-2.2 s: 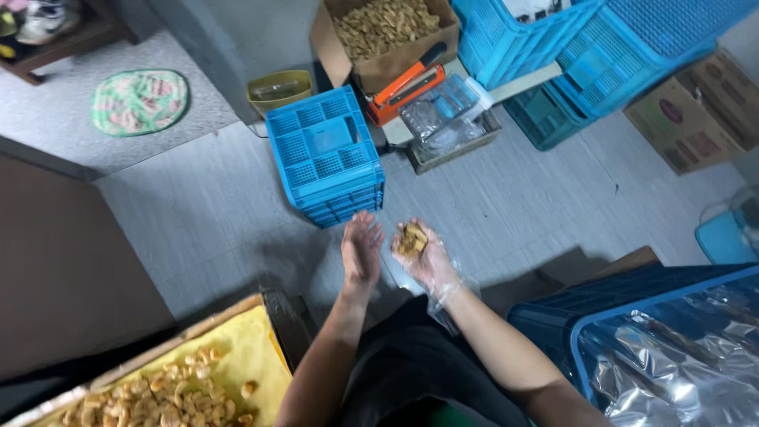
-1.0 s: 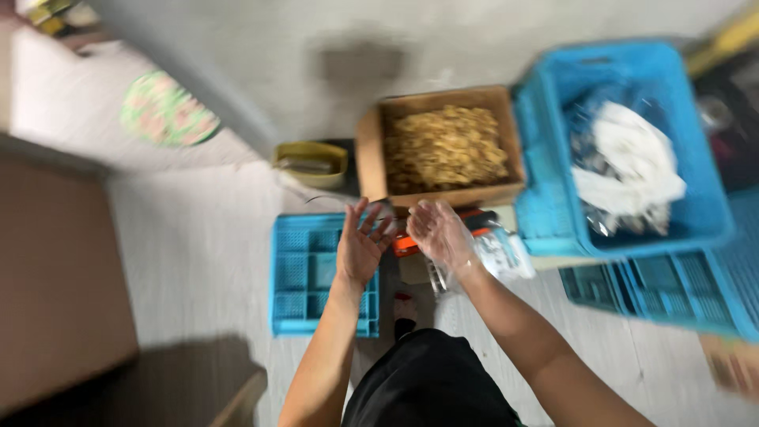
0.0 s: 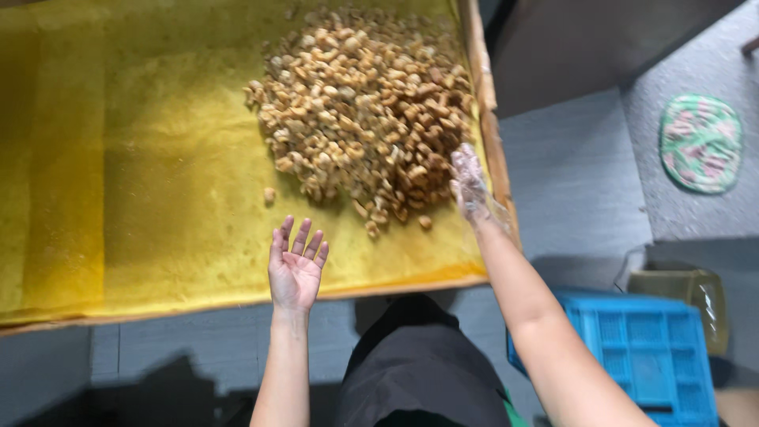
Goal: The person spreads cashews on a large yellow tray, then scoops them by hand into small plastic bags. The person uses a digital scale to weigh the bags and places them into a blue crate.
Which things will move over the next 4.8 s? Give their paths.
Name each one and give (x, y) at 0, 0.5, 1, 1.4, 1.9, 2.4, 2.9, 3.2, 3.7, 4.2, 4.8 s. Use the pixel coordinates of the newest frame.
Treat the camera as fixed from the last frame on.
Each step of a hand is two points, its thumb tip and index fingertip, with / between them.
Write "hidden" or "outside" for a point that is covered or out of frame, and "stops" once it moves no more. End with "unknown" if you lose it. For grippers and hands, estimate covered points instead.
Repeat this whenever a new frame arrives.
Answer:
pile of cashews: (362, 119) (346, 97) (309, 100) (291, 99) (268, 89) (211, 93) (241, 128) (162, 115) (165, 119) (110, 112) (72, 130)
left hand: (275, 235)/(289, 220) (249, 156)/(258, 145) (204, 121)/(213, 113) (211, 112)/(218, 105) (180, 109)/(187, 100) (127, 128)/(129, 118) (135, 150)/(141, 139) (64, 156)/(74, 144) (5, 158)/(22, 147) outside outside
right hand: (462, 150)/(463, 136) (406, 108)/(433, 96) (221, 118)/(226, 103) (410, 47)/(441, 42) (302, 46)/(319, 25) (258, 83)/(258, 64) (339, 161)/(358, 153) (161, 164)/(181, 145) (282, 104)/(310, 99) (67, 99)/(82, 77) (132, 137)/(158, 121)

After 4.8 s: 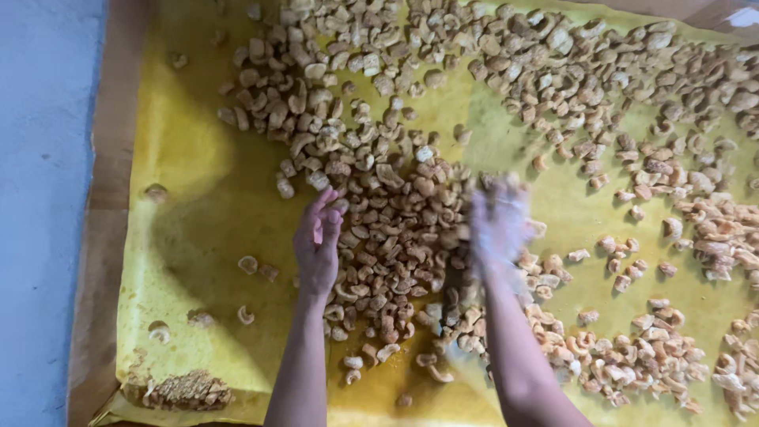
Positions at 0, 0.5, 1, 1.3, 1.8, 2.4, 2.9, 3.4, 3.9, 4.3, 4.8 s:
pile of cashews: (439, 190) (397, 149) (361, 146) (409, 169) (414, 201) (352, 198) (339, 200) (376, 205) (422, 233) (470, 252) (434, 256)
left hand: (334, 215)/(329, 190) (263, 212)/(263, 186) (259, 187)/(253, 163) (267, 193)/(262, 169) (185, 293)/(170, 264) (143, 364)/(126, 341) (186, 343)/(176, 317) (162, 341)/(146, 318) (298, 321)/(288, 292) (479, 304)/(467, 274) (479, 316)/(465, 287)
right hand: (473, 196)/(499, 178) (325, 93)/(345, 43) (261, 70)/(269, 31) (510, 125)/(551, 93) (327, 288)/(338, 245) (230, 207)/(238, 160) (210, 149)/(204, 103) (230, 341)/(205, 305) (534, 291)/(556, 275) (551, 315)/(574, 294) (406, 357)/(404, 321)

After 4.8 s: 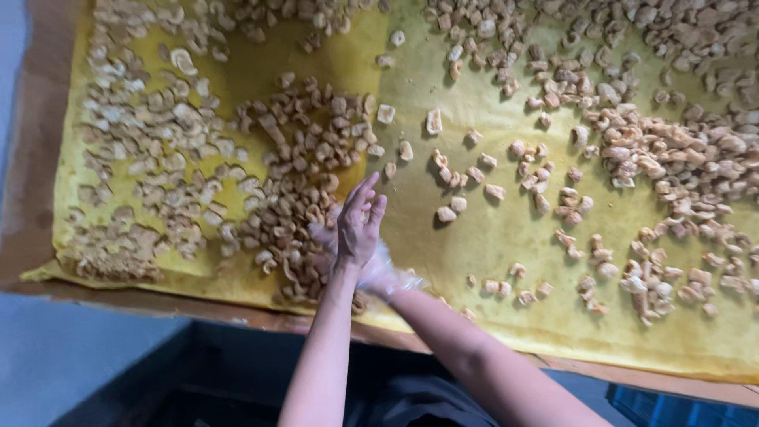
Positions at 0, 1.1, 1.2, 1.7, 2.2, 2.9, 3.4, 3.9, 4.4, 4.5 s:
pile of cashews: (356, 154) (312, 102) (320, 107) (472, 75) (610, 111) (622, 75) (561, 75) (505, 74) (446, 84) (440, 75)
left hand: (384, 198)/(375, 174) (289, 161)/(283, 139) (304, 158)/(298, 135) (464, 133)/(462, 105) (631, 173)/(629, 150) (663, 128)/(648, 105) (623, 105)/(606, 88) (605, 101)/(582, 83) (561, 117)/(548, 94) (541, 112)/(529, 90)
right hand: (327, 251)/(325, 216) (293, 184)/(283, 149) (288, 203)/(286, 179) (525, 178)/(548, 164) outside (678, 112)/(667, 102) unknown

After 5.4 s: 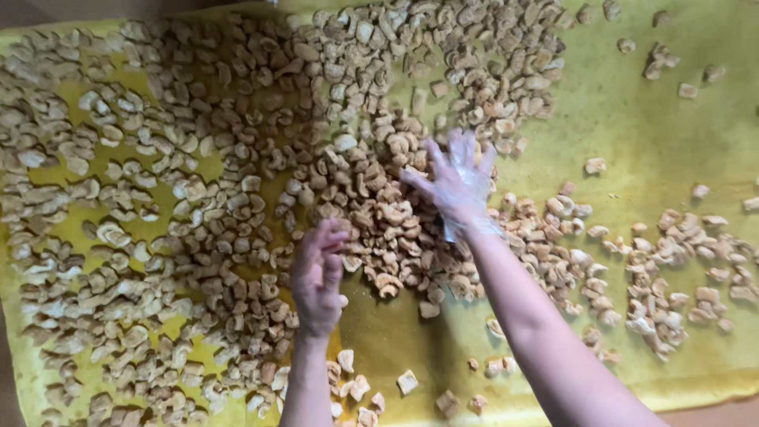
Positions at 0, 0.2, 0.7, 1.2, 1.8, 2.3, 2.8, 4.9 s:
pile of cashews: (308, 196) (316, 206) (304, 222) (327, 250) (516, 214) (578, 209) (485, 200) (533, 213)
left hand: (336, 260)/(331, 222) (321, 275)/(311, 235) (296, 319)/(282, 274) (359, 315)/(350, 273) (581, 282)/(574, 247) (642, 274)/(631, 235) (608, 265)/(588, 225) (599, 275)/(598, 237)
right hand: (400, 179)/(422, 136) (438, 220)/(460, 186) (360, 224)/(367, 191) (383, 345)/(391, 306) outside (623, 309)/(641, 280) (609, 205)/(627, 177) (610, 312)/(604, 306)

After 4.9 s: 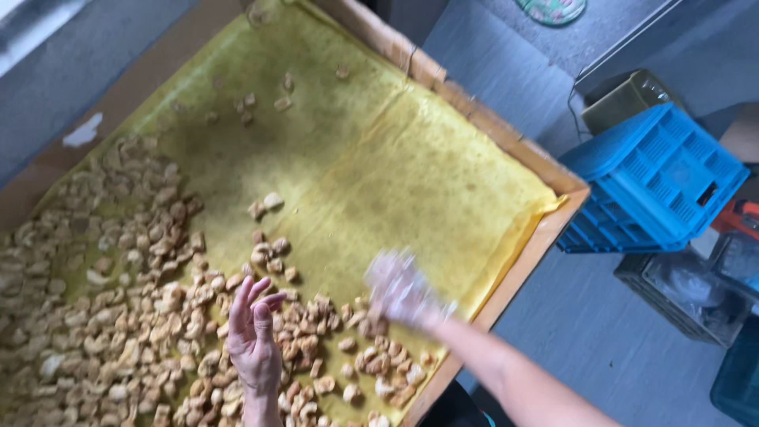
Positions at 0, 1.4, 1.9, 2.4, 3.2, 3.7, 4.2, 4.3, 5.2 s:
pile of cashews: (160, 320) (98, 162) (72, 194) (41, 364) outside outside outside outside hidden
left hand: (263, 307)/(246, 279) (221, 234)/(209, 217) (196, 265)/(178, 250) (139, 355)/(117, 337) (224, 422)/(209, 394) outside/(219, 421) (341, 362)/(329, 342) (371, 359)/(342, 322) outside
right hand: (371, 286)/(371, 281) (216, 103)/(218, 101) (247, 187)/(234, 170) (292, 322)/(275, 287) outside/(328, 384) outside/(299, 394) outside/(416, 393) (459, 408)/(461, 373) outside

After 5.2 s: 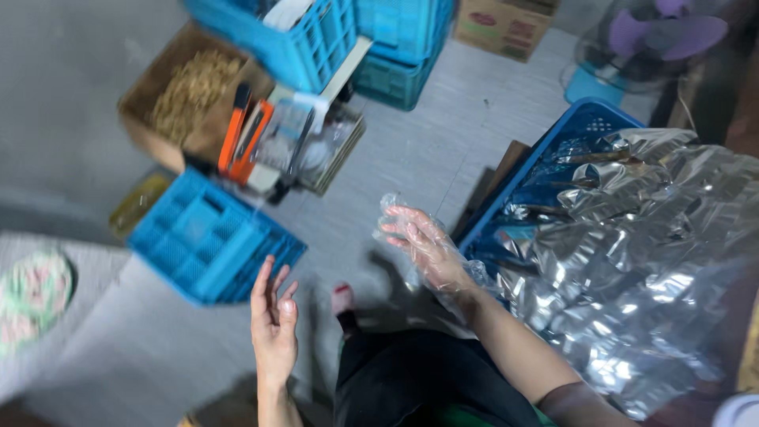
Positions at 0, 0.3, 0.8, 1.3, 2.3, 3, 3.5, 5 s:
large batch of cashews: hidden hidden outside outside outside (746, 226) outside outside
left hand: (290, 298)/(266, 263) (269, 197)/(252, 155) (381, 94)/(386, 59) (551, 9)/outside outside outside outside outside
right hand: (408, 228)/(391, 213) (384, 212)/(380, 200) (494, 133)/(479, 128) (658, 61)/(649, 69) outside outside outside outside

